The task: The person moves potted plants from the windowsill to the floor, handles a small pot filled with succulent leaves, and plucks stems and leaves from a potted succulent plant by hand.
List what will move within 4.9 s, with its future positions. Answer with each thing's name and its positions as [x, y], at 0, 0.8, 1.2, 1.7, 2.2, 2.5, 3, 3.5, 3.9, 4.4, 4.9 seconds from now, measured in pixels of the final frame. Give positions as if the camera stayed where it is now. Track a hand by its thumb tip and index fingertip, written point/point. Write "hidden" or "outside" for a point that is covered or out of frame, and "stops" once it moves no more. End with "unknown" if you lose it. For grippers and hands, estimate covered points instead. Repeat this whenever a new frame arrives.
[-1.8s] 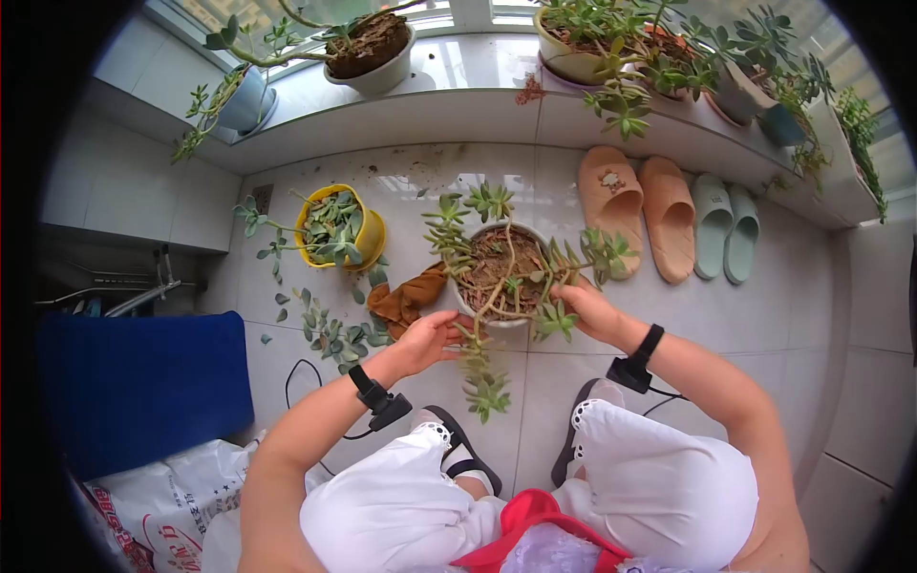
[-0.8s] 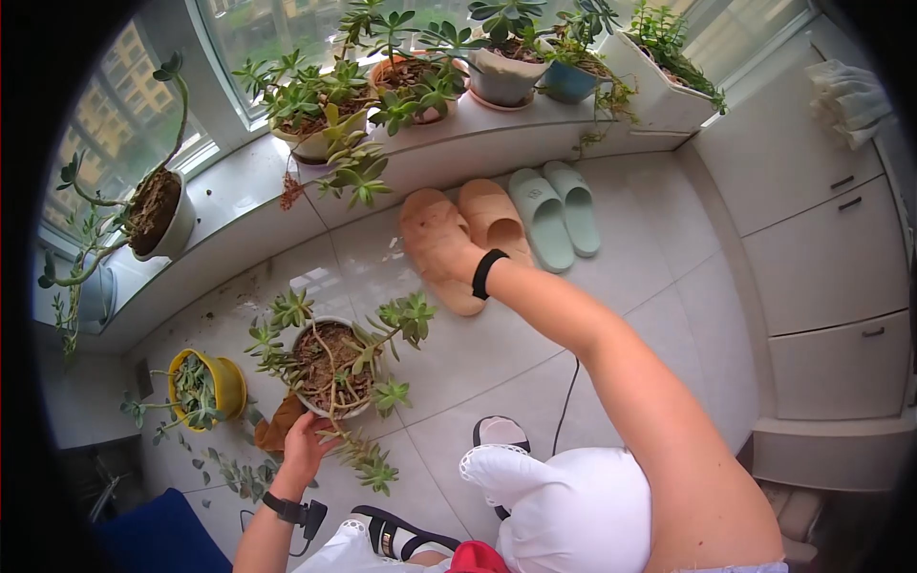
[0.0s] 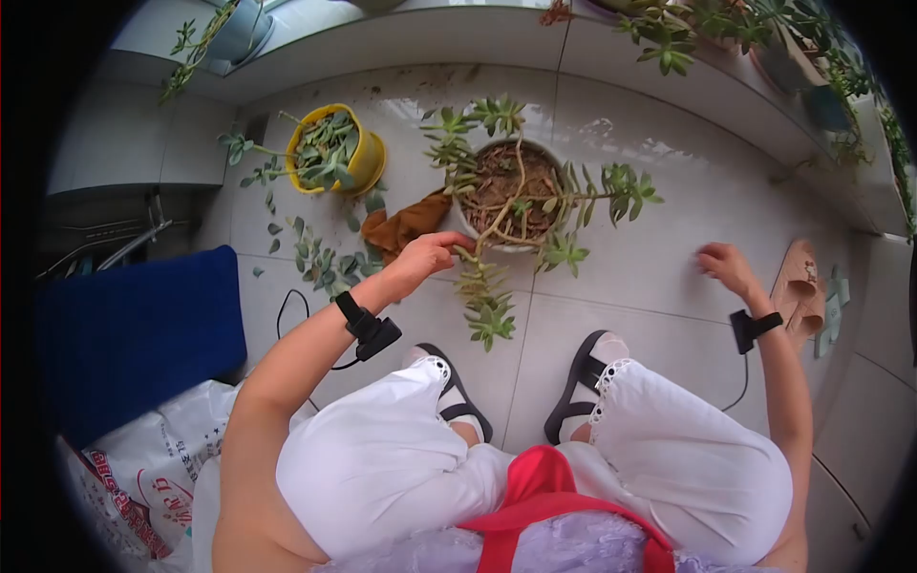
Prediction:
left hand: [454, 262]/[473, 249] [451, 230]/[463, 248] [465, 245]/[469, 257] [466, 271]/[466, 267] [481, 274]/[477, 276] [475, 276]/[475, 275] [478, 278]/[480, 278] [479, 290]/[485, 282] [477, 280]/[481, 283] [484, 269]/[478, 284] [489, 285]/[487, 286]
right hand: [702, 262]/[698, 258] [508, 258]/[484, 267] [504, 253]/[480, 266] [490, 267]/[487, 261] [492, 267]/[487, 267] [499, 265]/[491, 267] [503, 253]/[488, 258] [491, 290]/[486, 264] [494, 292]/[483, 272] [492, 278]/[482, 293] [502, 275]/[489, 292]

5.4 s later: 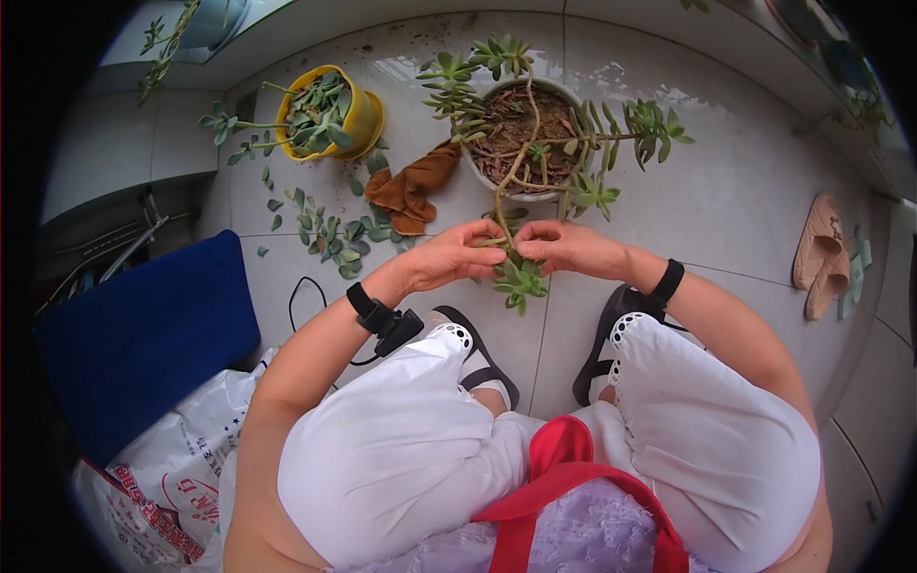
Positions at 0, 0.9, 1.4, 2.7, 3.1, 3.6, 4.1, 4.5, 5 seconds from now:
left hand: [502, 254]/[508, 241] [499, 271]/[516, 245] [507, 270]/[514, 249] [504, 263]/[516, 252] [500, 264]/[509, 262] [501, 263]/[496, 262] [504, 237]/[497, 249] [511, 258]/[503, 260] [507, 264]/[509, 257]
right hand: [522, 246]/[513, 254] [533, 243]/[521, 252] [522, 259]/[528, 257] [524, 248]/[522, 250] [524, 260]/[513, 255] [523, 267]/[525, 263] [527, 267]/[529, 259] [526, 259]/[522, 257] [531, 260]/[523, 255]

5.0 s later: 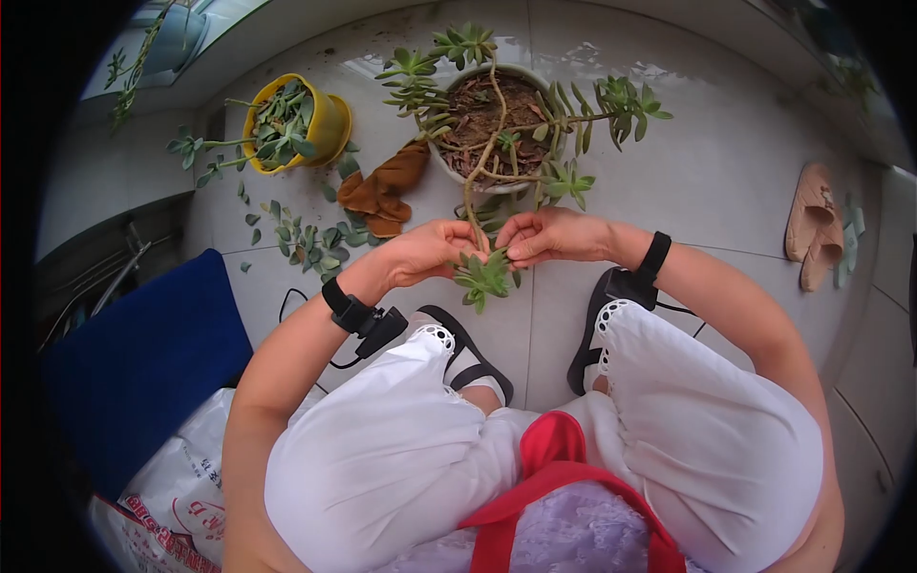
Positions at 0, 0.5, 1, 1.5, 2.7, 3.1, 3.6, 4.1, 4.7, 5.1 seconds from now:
left hand: [484, 260]/[487, 252] [479, 260]/[483, 248] [477, 264]/[486, 251] [475, 261]/[484, 249] [469, 277]/[477, 260] [477, 289]/[485, 270] [468, 238]/[479, 256] [469, 266]/[489, 268] [467, 270]/[486, 272] [470, 283]/[487, 277]
right hand: [509, 253]/[501, 249] [498, 248]/[492, 242] [501, 252]/[493, 245] [497, 266]/[487, 253] [494, 262]/[488, 260] [497, 273]/[492, 274] [506, 276]/[491, 265] [497, 276]/[484, 262] [507, 294]/[496, 272] [503, 297]/[497, 289]

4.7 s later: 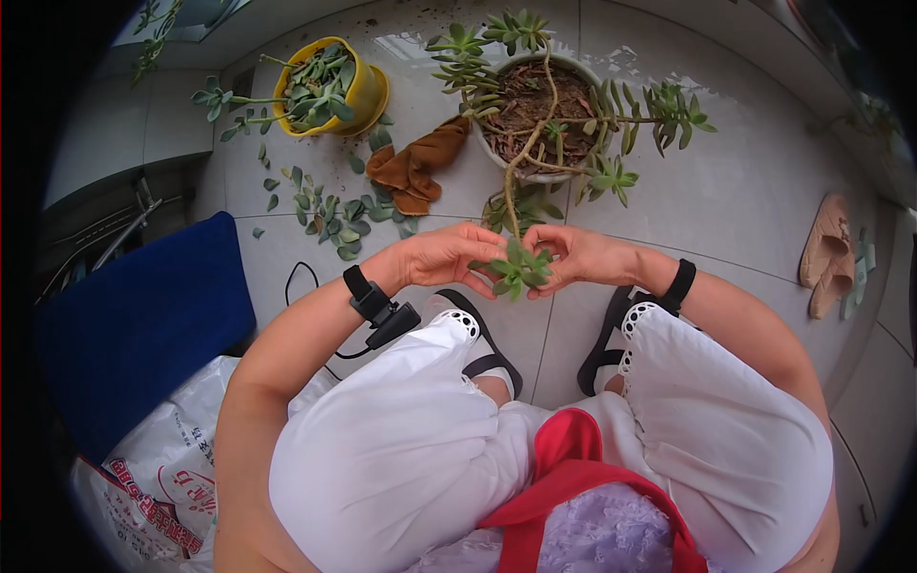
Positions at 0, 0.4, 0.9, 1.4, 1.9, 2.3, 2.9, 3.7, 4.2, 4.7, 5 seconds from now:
left hand: [501, 255]/[518, 260] [503, 269]/[520, 265] [503, 283]/[525, 262] [508, 285]/[528, 274] [497, 297]/[524, 277] [500, 285]/[524, 265] [518, 226]/[515, 257] [503, 240]/[515, 255] [523, 255]/[526, 249] stops
right hand: [539, 285]/[529, 261] [534, 288]/[528, 279] [533, 287]/[531, 272] [523, 277]/[533, 265] [525, 283]/[518, 255] [530, 263]/[510, 249] [540, 262]/[517, 253] [538, 267]/[525, 240] [554, 287]/[550, 261] [547, 257]/[543, 248] [548, 271]/[546, 264]

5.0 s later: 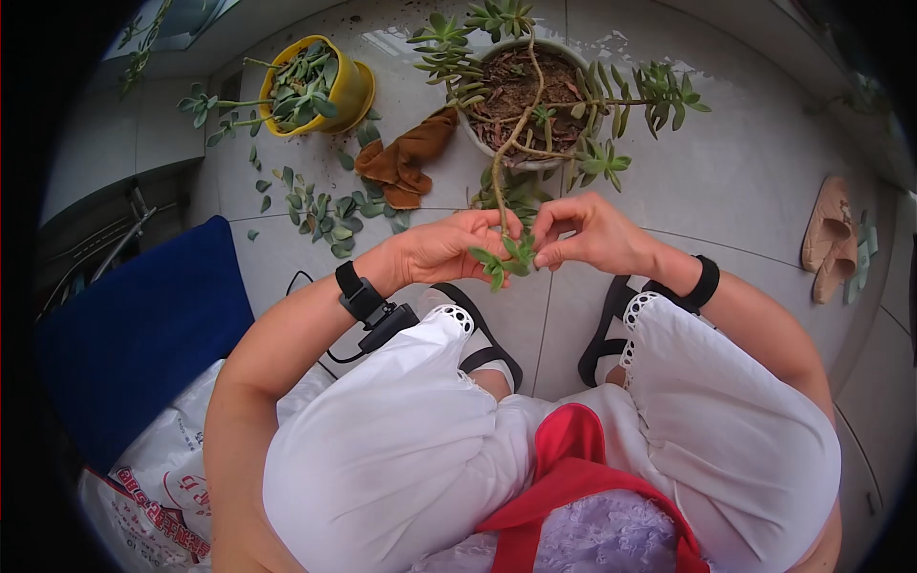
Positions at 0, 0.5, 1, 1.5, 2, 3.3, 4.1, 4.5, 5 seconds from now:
left hand: [508, 250]/[521, 234] [506, 250]/[521, 232] [502, 249]/[514, 231] [506, 248]/[517, 234] [504, 248]/[519, 229] [507, 242]/[512, 250] [491, 242]/[503, 239] [476, 242]/[483, 244] [482, 233]/[488, 236]
right hand: [540, 260]/[538, 252] [532, 235]/[505, 225] [538, 251]/[529, 253] [524, 279]/[523, 257] [520, 274]/[524, 248] [525, 247]/[520, 240] [530, 265]/[520, 241] [516, 269]/[503, 253] [521, 256]/[509, 246]

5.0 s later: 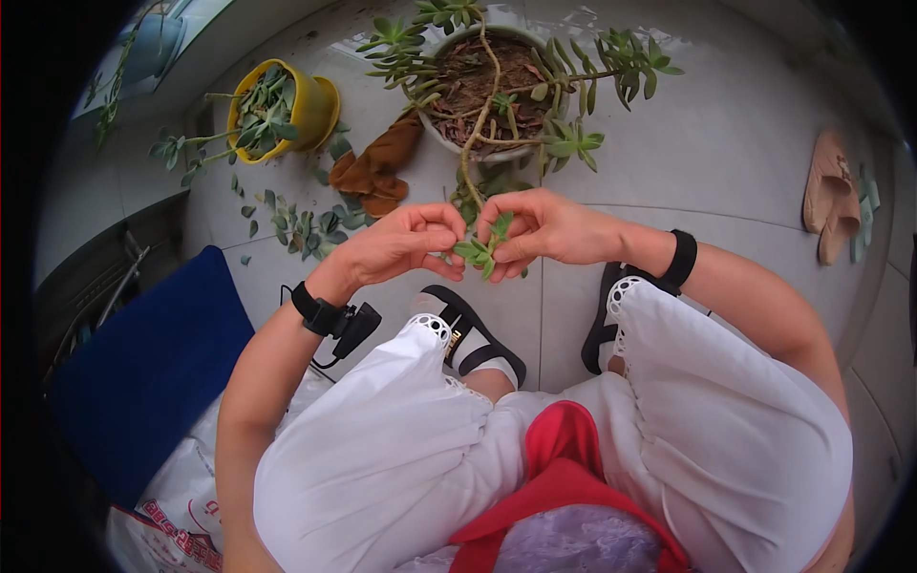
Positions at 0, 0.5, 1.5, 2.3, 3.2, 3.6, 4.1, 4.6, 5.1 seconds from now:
left hand: [452, 235]/[461, 236] [473, 251]/[479, 246] [470, 258]/[482, 245] [471, 259]/[471, 241] [437, 164]/[447, 173] [483, 157]/[489, 116] [493, 152]/[480, 133] [492, 155]/[499, 142] [496, 153]/[499, 143]
right hand: [495, 254]/[483, 245] [488, 254]/[485, 245] [490, 256]/[485, 244] [489, 261]/[486, 250] [574, 201]/[569, 200] [571, 186]/[557, 129] [572, 184]/[565, 134] [580, 191]/[560, 139] [575, 194]/[559, 140]

